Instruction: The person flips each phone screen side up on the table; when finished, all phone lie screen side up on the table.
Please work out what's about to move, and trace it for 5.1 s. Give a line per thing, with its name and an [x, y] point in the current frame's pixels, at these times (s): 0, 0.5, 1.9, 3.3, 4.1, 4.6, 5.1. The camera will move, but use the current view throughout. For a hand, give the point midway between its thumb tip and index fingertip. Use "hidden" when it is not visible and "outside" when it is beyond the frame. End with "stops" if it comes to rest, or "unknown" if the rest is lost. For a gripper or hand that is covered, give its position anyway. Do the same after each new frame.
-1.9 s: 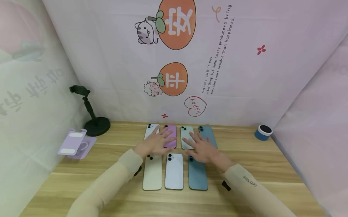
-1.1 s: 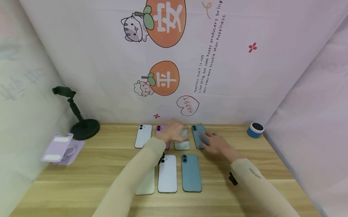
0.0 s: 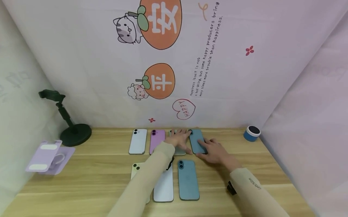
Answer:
left hand: [195, 141] [197, 141] [195, 130] [197, 133] [202, 135] [206, 136] [200, 144]
right hand: [201, 147] [200, 146] [203, 146] [209, 142] [207, 141] [209, 145] [212, 150]

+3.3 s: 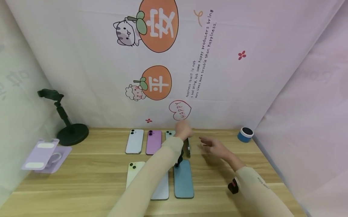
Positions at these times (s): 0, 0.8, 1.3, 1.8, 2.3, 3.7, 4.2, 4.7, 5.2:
teal phone: [188, 145] [192, 146] [194, 145] [197, 146] [197, 147] [197, 143] stops
left hand: [192, 133] [198, 135] [201, 136] [196, 144] [198, 148] [195, 142] [177, 138] [173, 142] [173, 142]
right hand: [204, 142] [202, 141] [204, 145] [207, 149] [202, 155] [202, 149] [188, 147] [177, 150] [176, 148]

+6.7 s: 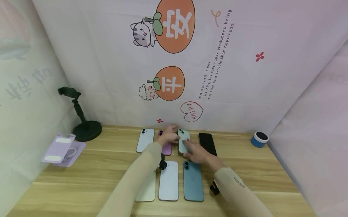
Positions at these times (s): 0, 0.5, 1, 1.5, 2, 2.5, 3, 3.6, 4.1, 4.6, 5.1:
left hand: [182, 132] [182, 133] [181, 130] [189, 131] [193, 130] [194, 133] [189, 142] stops
right hand: [186, 147] [186, 148] [193, 140] [196, 139] [196, 142] [198, 146] [199, 148] [193, 149] stops

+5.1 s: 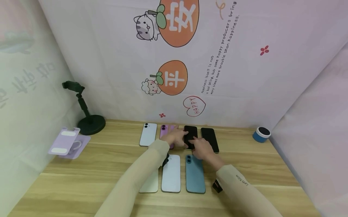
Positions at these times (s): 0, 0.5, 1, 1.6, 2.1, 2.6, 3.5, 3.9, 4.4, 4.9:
left hand: [192, 138] [173, 133] [168, 134] [167, 135] [168, 135] [171, 129] [166, 123] [167, 127] [166, 125] [168, 123]
right hand: [195, 145] [184, 137] [173, 143] [170, 145] [169, 145] [168, 144] [170, 142] [170, 142] [172, 137] [180, 132]

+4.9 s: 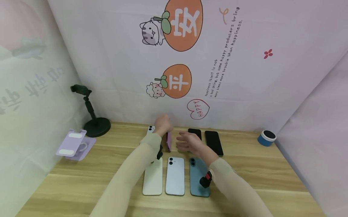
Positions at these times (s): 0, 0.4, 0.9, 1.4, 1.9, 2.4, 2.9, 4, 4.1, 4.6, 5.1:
pink phone: [169, 139] [173, 140] [176, 139] stops
left hand: [172, 126] [178, 125] [182, 127] [182, 128] [178, 134] [177, 139] [177, 139] [170, 134] [166, 132] [155, 131] [155, 132]
right hand: [184, 134] [185, 136] [184, 137] [184, 140] [186, 142] [182, 145] [179, 149] [173, 142] [170, 142] [158, 144] [155, 144]

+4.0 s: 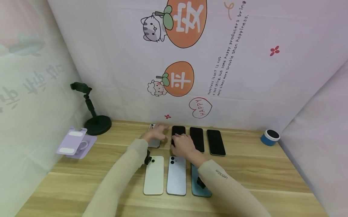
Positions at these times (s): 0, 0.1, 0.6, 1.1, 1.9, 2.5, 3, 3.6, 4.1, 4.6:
left hand: [172, 132] [167, 131] [157, 129] [156, 130] [154, 124] [154, 124] [153, 126] [154, 125] [160, 127] [164, 128]
right hand: [175, 141] [171, 141] [160, 143] [156, 143] [156, 141] [157, 142] [157, 142] [168, 133] [168, 133] [164, 137]

